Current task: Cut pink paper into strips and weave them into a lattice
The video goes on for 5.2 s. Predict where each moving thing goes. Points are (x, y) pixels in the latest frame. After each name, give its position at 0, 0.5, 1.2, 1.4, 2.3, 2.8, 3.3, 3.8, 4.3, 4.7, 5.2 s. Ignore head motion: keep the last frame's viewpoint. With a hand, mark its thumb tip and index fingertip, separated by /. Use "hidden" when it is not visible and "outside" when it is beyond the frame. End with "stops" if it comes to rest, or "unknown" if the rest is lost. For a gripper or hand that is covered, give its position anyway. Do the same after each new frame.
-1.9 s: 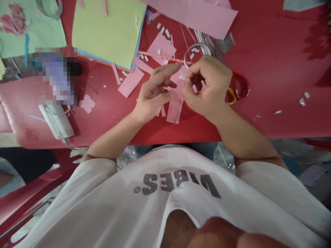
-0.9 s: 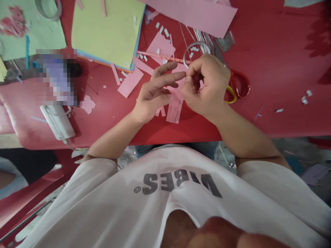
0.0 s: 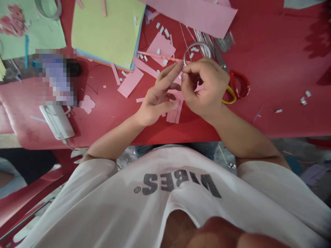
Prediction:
pile of thin pink paper strips: (161, 110) (161, 110) (161, 110) (161, 110) (161, 110) (161, 110) (161, 110) (161, 110) (161, 110) (161, 110) (154, 104)
left hand: (174, 113)/(180, 66) (159, 93)/(176, 59) (170, 108)/(182, 70) (172, 107)/(184, 72) (176, 103)/(177, 64) (172, 84)/(175, 87) (175, 87)/(176, 86) (176, 92)/(174, 85) (175, 91)/(171, 85) (154, 72)/(152, 68) (146, 66)/(144, 53)
right hand: (184, 79)/(181, 75) (185, 78)/(180, 71) (185, 73)/(186, 77) (190, 73)/(191, 78) (182, 75)/(188, 84) (173, 88)/(179, 91) (176, 87)/(179, 89) (173, 92)/(176, 92) (172, 91)/(174, 89) (167, 96)/(167, 88) (164, 101)/(159, 92)

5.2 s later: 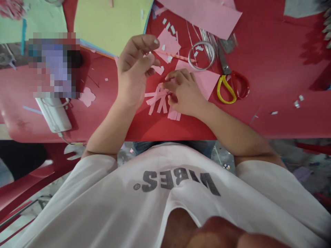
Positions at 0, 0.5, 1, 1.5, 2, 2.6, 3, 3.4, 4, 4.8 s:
narrow pink paper strip: hidden hidden hidden hidden hidden hidden hidden hidden (170, 87) (171, 70)
left hand: (155, 58)/(153, 45) (122, 44)/(123, 32) (132, 50)/(139, 42) (135, 52)/(141, 45) (137, 50)/(144, 46) (137, 51)/(144, 47) (137, 50)/(143, 47) (145, 36)/(154, 42) (143, 54)/(149, 50) (158, 61)/(153, 48)
right hand: (167, 98)/(162, 88) (167, 93)/(164, 94) (162, 94)/(162, 84) (165, 93)/(166, 90) (168, 90)/(166, 91) (167, 94)/(162, 90) (171, 94)/(166, 89) (171, 93)/(164, 85) (173, 94)/(167, 84) (182, 73)/(187, 59)

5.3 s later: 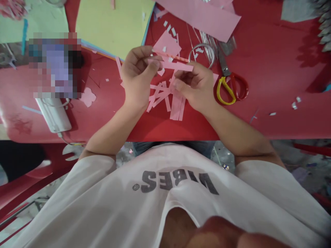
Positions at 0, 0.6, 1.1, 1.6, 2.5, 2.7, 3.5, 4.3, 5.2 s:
narrow pink paper strip: (175, 65) (191, 78) (189, 82) (190, 84) (188, 81) (189, 79) (180, 79) (176, 86) (211, 49)
left hand: (154, 63)/(150, 52) (171, 83)/(174, 61) (176, 93)/(182, 65) (177, 90)/(183, 68) (174, 87)/(184, 69) (173, 89)/(184, 72) (178, 83)/(175, 79) (179, 81)/(173, 84) (197, 167)/(202, 164)
right hand: (174, 81)/(178, 77) (193, 64)/(198, 61) (183, 68)/(186, 72) (185, 69)/(187, 74) (186, 70)/(188, 76) (189, 73)/(189, 79) (179, 78)/(182, 83) (175, 83)/(178, 86) (212, 41)/(208, 49)

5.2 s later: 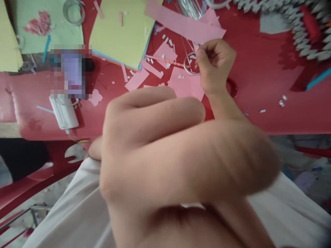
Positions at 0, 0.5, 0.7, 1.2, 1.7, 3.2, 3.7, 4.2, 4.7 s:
slitted pink paper piece: (174, 105) (174, 107) (174, 101) (173, 75) (168, 56) (173, 67) (172, 68) (173, 71) (173, 71)
narrow pink paper strip: (199, 52) (197, 46) (194, 52) (200, 41) (183, 63) (175, 75) (172, 85) (172, 86) (171, 88)
left hand: (188, 145)/(191, 140) (175, 102)/(176, 88) (174, 101)/(173, 91) (174, 76)/(168, 80) (166, 64)/(163, 63) (171, 70)/(169, 72) (173, 73)/(169, 71) stops
right hand: (198, 45)/(197, 52) (200, 46)/(199, 52) (197, 48)/(196, 54) (205, 36)/(203, 49) (186, 52)/(189, 63) (174, 70)/(177, 74) (176, 70)/(178, 76) (175, 74)/(178, 76) (175, 74)/(176, 77)

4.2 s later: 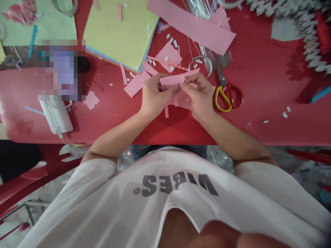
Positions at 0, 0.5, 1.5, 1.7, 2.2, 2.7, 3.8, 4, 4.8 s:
left hand: (181, 84)/(174, 80) (180, 85)/(174, 80) (179, 81)/(176, 85) (179, 81)/(176, 85) (181, 82)/(177, 87) (181, 84)/(178, 87) (180, 85)/(177, 85) (181, 86)/(174, 85) (183, 84)/(176, 88)
right hand: (181, 84)/(184, 86) (181, 84)/(181, 86) (182, 84)/(183, 87) (182, 84)/(184, 88) (183, 84)/(184, 88) (181, 85)/(185, 89) (180, 86)/(183, 88) (179, 85)/(182, 89) (179, 86)/(188, 77)

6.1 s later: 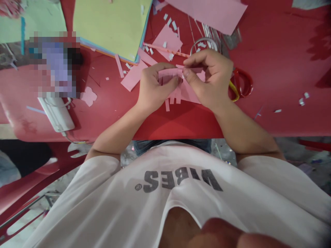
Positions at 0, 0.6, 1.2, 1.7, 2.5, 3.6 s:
left hand: (181, 77)/(177, 74) (179, 78)/(178, 73) (175, 79)/(179, 74) (189, 75)/(178, 75) (183, 71)/(182, 75) (183, 71)/(181, 73)
right hand: (184, 73)/(184, 67) (182, 73)/(182, 72) (182, 75)/(182, 71) (180, 75)/(186, 75) stops

